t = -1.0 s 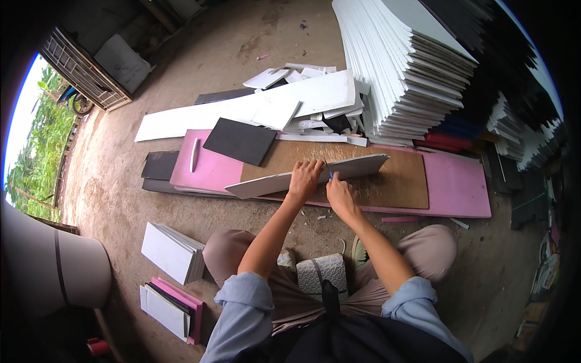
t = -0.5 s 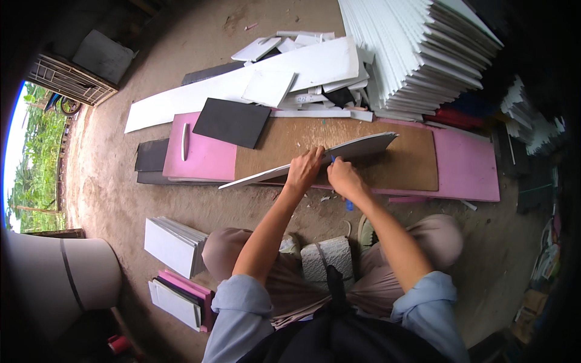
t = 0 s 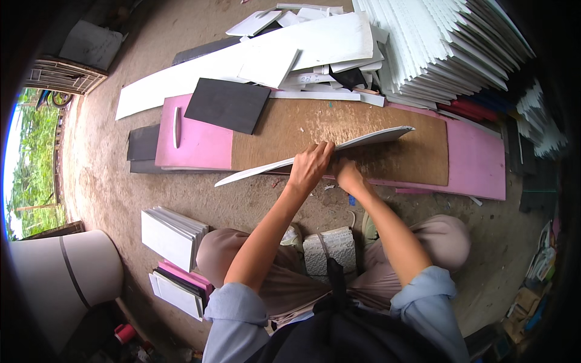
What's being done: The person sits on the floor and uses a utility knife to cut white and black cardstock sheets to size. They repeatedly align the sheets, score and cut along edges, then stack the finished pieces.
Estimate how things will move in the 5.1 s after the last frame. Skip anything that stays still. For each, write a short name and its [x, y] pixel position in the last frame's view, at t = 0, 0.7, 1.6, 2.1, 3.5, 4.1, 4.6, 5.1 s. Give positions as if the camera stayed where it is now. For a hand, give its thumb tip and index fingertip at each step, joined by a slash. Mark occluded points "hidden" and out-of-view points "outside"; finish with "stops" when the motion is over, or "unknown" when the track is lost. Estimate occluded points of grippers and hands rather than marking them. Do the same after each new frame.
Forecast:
blue utility knife: [351, 199] [371, 144] [317, 125] [330, 132] stops
white rectangular sheet: [310, 158] [273, 134] [228, 86] [212, 107] [174, 293] stops
left hand: [326, 156]/[328, 148] [281, 102]/[276, 98] [243, 124]/[228, 120] [251, 155]/[239, 150] [194, 311]/[192, 315] [191, 303]/[184, 313] [144, 254]/[138, 247] [252, 169]/[253, 159]
right hand: [333, 163]/[338, 168] [368, 147]/[375, 143] [327, 126]/[325, 114] [239, 131]/[234, 127] [194, 288]/[188, 278] [192, 293]/[182, 282] [167, 226]/[165, 217] [337, 90]/[341, 82]

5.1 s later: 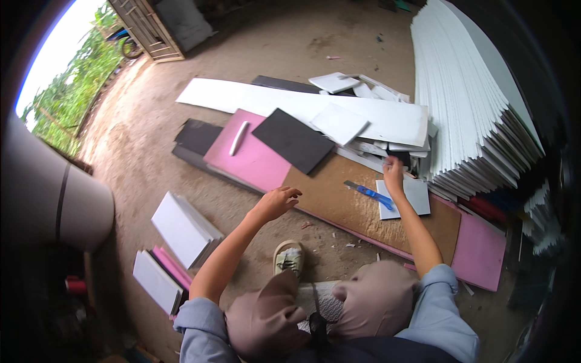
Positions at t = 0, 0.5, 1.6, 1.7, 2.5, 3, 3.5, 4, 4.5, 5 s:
long white strip: [304, 107] [309, 113] [337, 88] [321, 104] [300, 126] [268, 103] [245, 113] [214, 139] [194, 138] [191, 126]
left hand: [296, 202]/[299, 194] [333, 162]/[336, 156] [320, 107]/[317, 99] [302, 130]/[296, 114] [267, 184]/[289, 163] [234, 188]/[235, 169] [227, 200]/[193, 177] [182, 223]/[185, 203] [150, 247]/[142, 224] [135, 213]/[131, 204]
right hand: [384, 164]/[389, 158] [412, 119]/[410, 126] [455, 161]/[445, 154] [416, 187]/[408, 193] [325, 136]/[315, 141] [307, 104]/[304, 107] [277, 117]/[273, 116] [225, 146]/[223, 146] [201, 132]/[203, 129] [218, 108]/[214, 108]

